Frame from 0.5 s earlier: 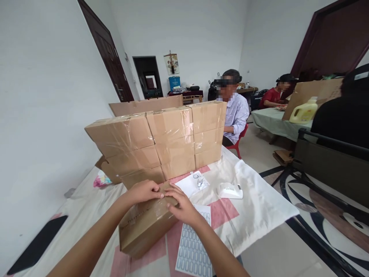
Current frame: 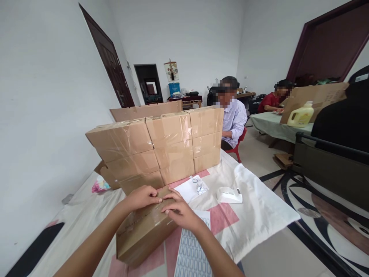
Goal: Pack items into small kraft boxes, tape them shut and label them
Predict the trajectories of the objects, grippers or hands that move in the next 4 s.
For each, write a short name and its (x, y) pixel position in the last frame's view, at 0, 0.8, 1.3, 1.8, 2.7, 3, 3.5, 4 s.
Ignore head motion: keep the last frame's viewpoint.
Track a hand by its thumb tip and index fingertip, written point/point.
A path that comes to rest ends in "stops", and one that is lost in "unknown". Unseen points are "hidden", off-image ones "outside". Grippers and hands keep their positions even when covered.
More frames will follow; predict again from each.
small taped kraft box: (145, 231) (143, 230) (145, 222) (145, 222) (145, 222) (145, 222) (146, 230) (148, 228)
sheet of label stickers: (192, 250) (192, 250) (195, 241) (197, 245) (195, 247) stops
small label sticker: hidden hidden hidden hidden (205, 217) (195, 220) (179, 224) (177, 225)
left hand: (163, 200)/(148, 199) (162, 211)/(150, 203) (186, 246)/(187, 247) (209, 266)/(208, 237) (206, 264)/(207, 243) (168, 228)/(165, 208) (143, 253)/(150, 222) (145, 252)/(152, 219)
right hand: (167, 212)/(160, 213) (165, 221)/(161, 221) (242, 224)/(238, 223) (212, 226)/(206, 218) (206, 219)/(205, 211) (196, 220)/(197, 219) (179, 224)/(178, 208) (177, 227)/(177, 215)

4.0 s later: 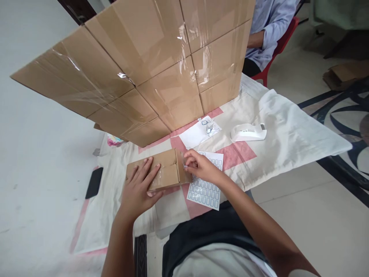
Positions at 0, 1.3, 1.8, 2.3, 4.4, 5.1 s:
small taped kraft box: (159, 171) (156, 166) (152, 171) (147, 185) hidden hidden
small kraft box with flaps: (99, 127) (99, 127) (99, 127) (99, 127) (81, 127) (64, 127)
pink and white soft pack: (114, 141) (114, 141) (114, 141) (114, 141) (114, 141) (94, 147)
right hand: (186, 169)/(184, 160) (186, 169)/(185, 171) (175, 153)/(178, 161) (181, 154)/(173, 162) (97, 146)/(90, 129) (88, 143)/(98, 145)

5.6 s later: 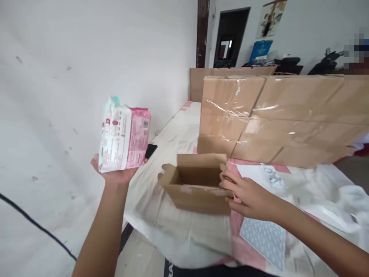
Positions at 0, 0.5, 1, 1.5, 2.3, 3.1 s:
small kraft box with flaps: (197, 185) (229, 221) (224, 201) (220, 196) (215, 194) (218, 196)
pink and white soft pack: (124, 137) (234, 209) (227, 198) hidden hidden hidden
left hand: (103, 153)/(129, 135) (216, 229)/(246, 212) (222, 200)/(219, 191) (199, 189)/(200, 171) (206, 186)/(207, 182) (207, 187)/(208, 183)
right hand: (228, 194)/(224, 193) (280, 249)/(279, 255) (277, 235)/(276, 222) (242, 198)/(255, 173) (323, 213)/(308, 202) (341, 215)/(339, 217)

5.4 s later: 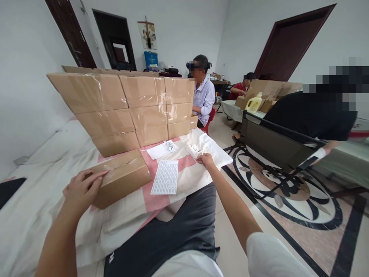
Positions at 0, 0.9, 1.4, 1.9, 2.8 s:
strip of clear tape: (197, 157) (145, 187) (118, 171) (115, 164) (116, 164)
right hand: (197, 152)/(197, 154) (143, 187)/(148, 195) (138, 161)/(139, 156) (122, 168)/(118, 161) (123, 168)/(119, 162)

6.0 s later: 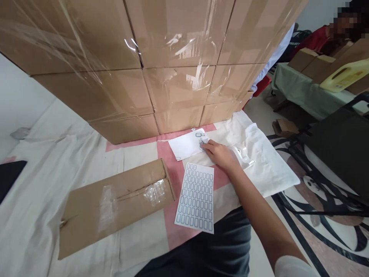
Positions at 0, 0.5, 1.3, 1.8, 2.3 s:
right hand: (207, 149)/(202, 148) (207, 149)/(201, 148) (203, 153)/(201, 154) (201, 146)/(197, 146) (199, 134)/(195, 135)

